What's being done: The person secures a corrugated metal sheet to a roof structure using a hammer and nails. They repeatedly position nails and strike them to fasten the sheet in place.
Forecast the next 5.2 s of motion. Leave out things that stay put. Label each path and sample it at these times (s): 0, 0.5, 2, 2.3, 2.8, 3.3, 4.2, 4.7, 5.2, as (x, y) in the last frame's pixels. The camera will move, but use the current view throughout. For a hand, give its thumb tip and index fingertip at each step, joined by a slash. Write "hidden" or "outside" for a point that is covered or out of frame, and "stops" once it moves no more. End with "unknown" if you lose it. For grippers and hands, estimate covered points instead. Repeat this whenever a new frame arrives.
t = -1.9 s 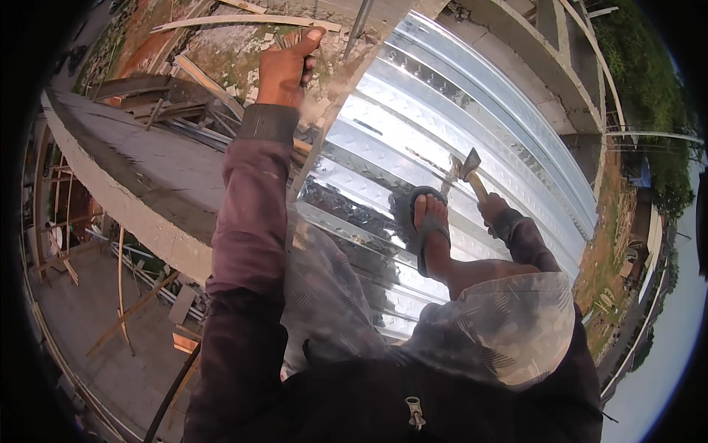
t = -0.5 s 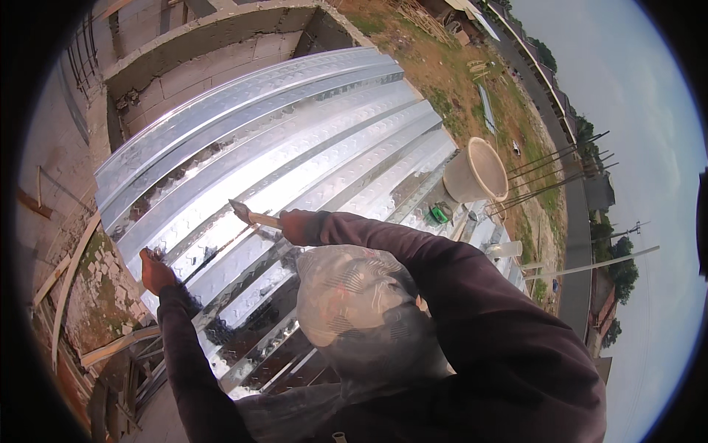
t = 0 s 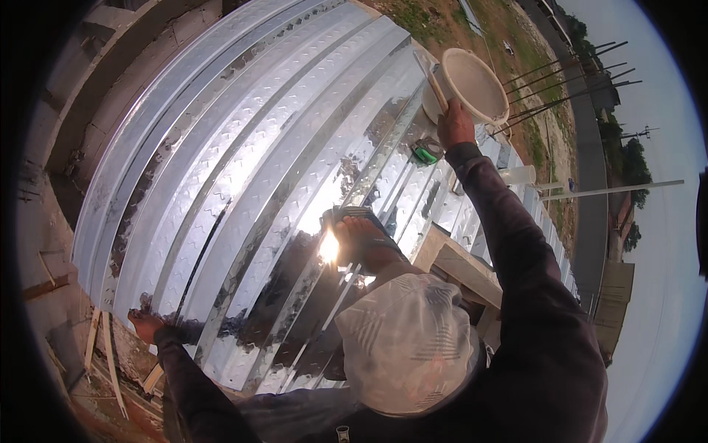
hatchet hammer with wooden handle: (434, 84) (457, 74) (406, 135) (469, 160) (519, 194) (486, 119) (414, 57) (422, 47) (422, 56)
beige plastic bucket: (466, 90) (461, 88) (248, 130) stops
small metal nail: hidden (156, 222) (130, 232) hidden hidden hidden hidden hidden hidden
left hand: (136, 310)/(130, 310) (156, 227)/(153, 227) (135, 216)/(136, 216) (188, 226)/(180, 230) (204, 228)/(192, 227) (202, 250)/(186, 251) (380, 116)/(378, 109) (389, 107)/(382, 98) (399, 106)/(385, 99)
right hand: (435, 117)/(443, 108) (456, 101)/(466, 95) (413, 170)/(418, 158) (466, 179)/(468, 180) (514, 212)/(511, 214) (487, 135)/(485, 138) (421, 72)/(422, 73) (430, 69)/(429, 69) (427, 71)/(425, 74)

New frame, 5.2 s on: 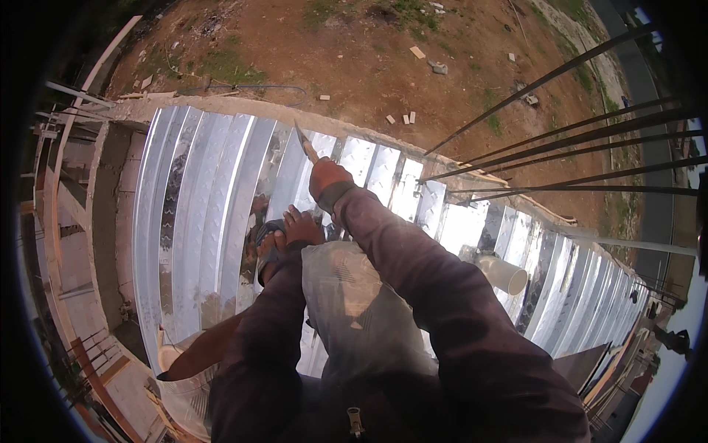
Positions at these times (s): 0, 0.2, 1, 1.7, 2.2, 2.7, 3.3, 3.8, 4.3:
hatchet hammer with wooden handle: (309, 148) (306, 140) (311, 144) (435, 245) (436, 241) (428, 229) (360, 131) (322, 126) (318, 123)
small metal nail: hidden hidden hidden (386, 149) (411, 161) (380, 148) (312, 136) (320, 136) (321, 136)
left hand: (318, 224)/(303, 215) (321, 223)/(306, 216) (320, 222)/(309, 199) (388, 155)/(390, 147) (414, 163)/(411, 159) (378, 144)/(378, 140) (310, 134)/(309, 132) (319, 140)/(321, 134) (318, 140)/(322, 137)
right hand: (320, 177)/(326, 172) (319, 173)/(325, 170) (313, 179)/(319, 172) (426, 275)/(434, 271) (425, 271)/(432, 266) (420, 258)/(426, 254) (366, 173)/(372, 155) (345, 157)/(352, 145) (344, 156)/(348, 142)

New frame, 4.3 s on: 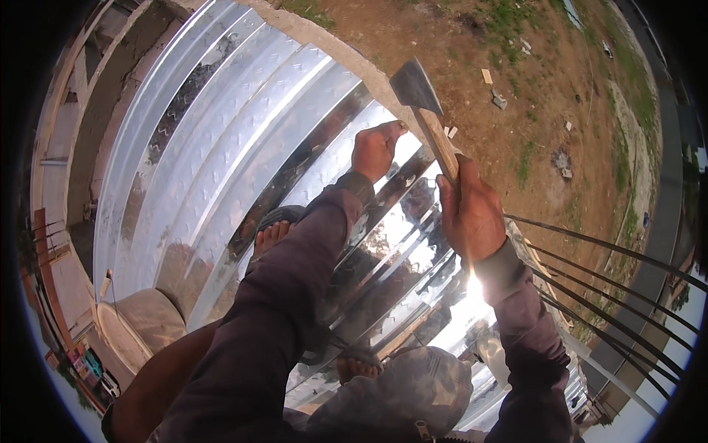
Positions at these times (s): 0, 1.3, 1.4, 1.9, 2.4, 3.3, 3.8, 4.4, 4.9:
hatchet hammer with wooden handle: (429, 120) (461, 146) (437, 146) (428, 139) (476, 156) (346, 124) (381, 170) (436, 116) (417, 76)
left hand: (397, 131)/(403, 129) (399, 136)/(406, 132) (400, 136)/(407, 134) (397, 134)/(403, 131) (383, 146)/(385, 130) (340, 179)/(341, 152) (335, 177)/(341, 156) (213, 236)/(211, 195) (220, 273)/(215, 251)
right hand: (442, 184)/(455, 168) (446, 186)/(462, 177) (444, 191)/(458, 181) (435, 194)/(452, 190) (444, 195)/(458, 180) (335, 181)/(353, 164) (345, 183)/(354, 173) (449, 143)/(459, 130) (418, 101)/(423, 92)

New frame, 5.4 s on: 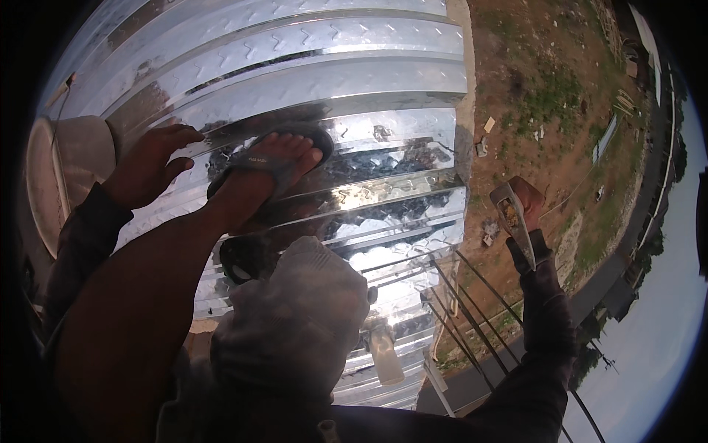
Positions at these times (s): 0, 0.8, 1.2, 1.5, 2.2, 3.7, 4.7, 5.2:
hatchet hammer with wooden handle: (513, 221) (506, 203) (491, 185) (537, 242) (529, 233) (407, 118) (505, 118) (420, 100)
left hand: (194, 161)/(207, 133) (203, 150)/(216, 129) (209, 143)/(224, 118) (214, 135)/(227, 115) (228, 133)/(242, 112) (419, 150)/(401, 142) (484, 159)/(453, 158) (420, 134)/(405, 125)
right hand: (499, 196)/(507, 192) (508, 188)/(513, 189) (496, 192)/(501, 192) (506, 191)/(508, 190) (505, 186)/(513, 184) (497, 316)/(482, 310) (494, 317)/(478, 312) (497, 312)/(485, 303)

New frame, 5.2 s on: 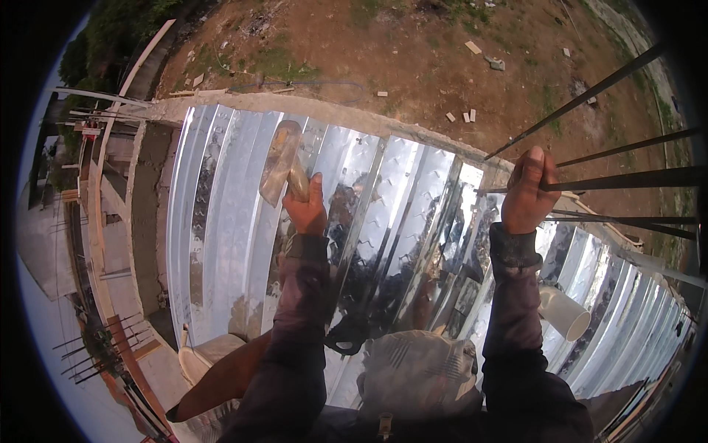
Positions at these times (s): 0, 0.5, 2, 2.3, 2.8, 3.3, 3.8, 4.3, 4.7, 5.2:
hatchet hammer with wooden handle: (290, 168) (318, 149) (351, 158) (347, 159) (345, 140) (418, 188) (442, 157) (440, 166) (439, 162) (345, 106)
left hand: (313, 175)/(314, 180) (331, 177)/(324, 192) (346, 178)/(331, 184) (345, 190)/(331, 196) (355, 183)/(345, 193) (199, 227)/(185, 210) (245, 364)/(237, 358) (259, 370)/(260, 371) (240, 362)/(241, 363) (243, 260)/(244, 256)
right hand: (536, 150)/(520, 162) (528, 150)/(512, 162) (542, 143)/(527, 162) (540, 148)/(524, 164) (547, 206)/(557, 197) (398, 207)/(396, 200) (437, 195)/(437, 189) (426, 198)/(430, 198) (425, 197)/(429, 198) (361, 134)/(374, 126)

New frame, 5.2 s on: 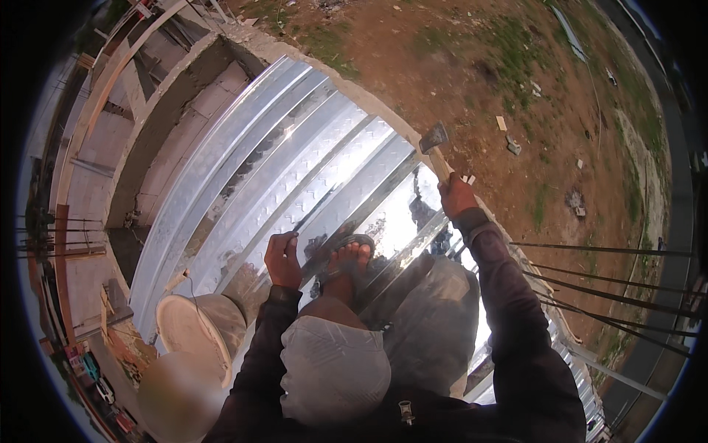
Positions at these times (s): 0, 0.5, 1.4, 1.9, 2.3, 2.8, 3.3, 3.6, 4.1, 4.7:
hatchet hammer with wooden handle: (438, 155) (397, 155) (357, 90) (351, 100) (356, 99) (362, 73) (386, 57) (392, 87) (378, 102) (387, 38)
small metal nail: (295, 230) (340, 114) (351, 108) (349, 109) (349, 108) hidden hidden hidden hidden hidden
left hand: (293, 240)/(295, 236) (339, 111)/(338, 109) (351, 109)/(351, 108) (350, 107)/(350, 109) (347, 110)/(350, 107) (328, 137)/(326, 123) (333, 136)/(326, 120) (330, 134)/(326, 119) (342, 143)/(331, 123) (330, 139)/(326, 124)
right hand: (440, 183)/(450, 181) (402, 191)/(413, 182) (370, 123)/(378, 110) (370, 124)/(373, 114) (369, 124)/(376, 118) (365, 106)/(373, 102) (363, 90)/(373, 82) (382, 108)/(388, 97) (400, 100)/(399, 96) (371, 68)/(374, 66)

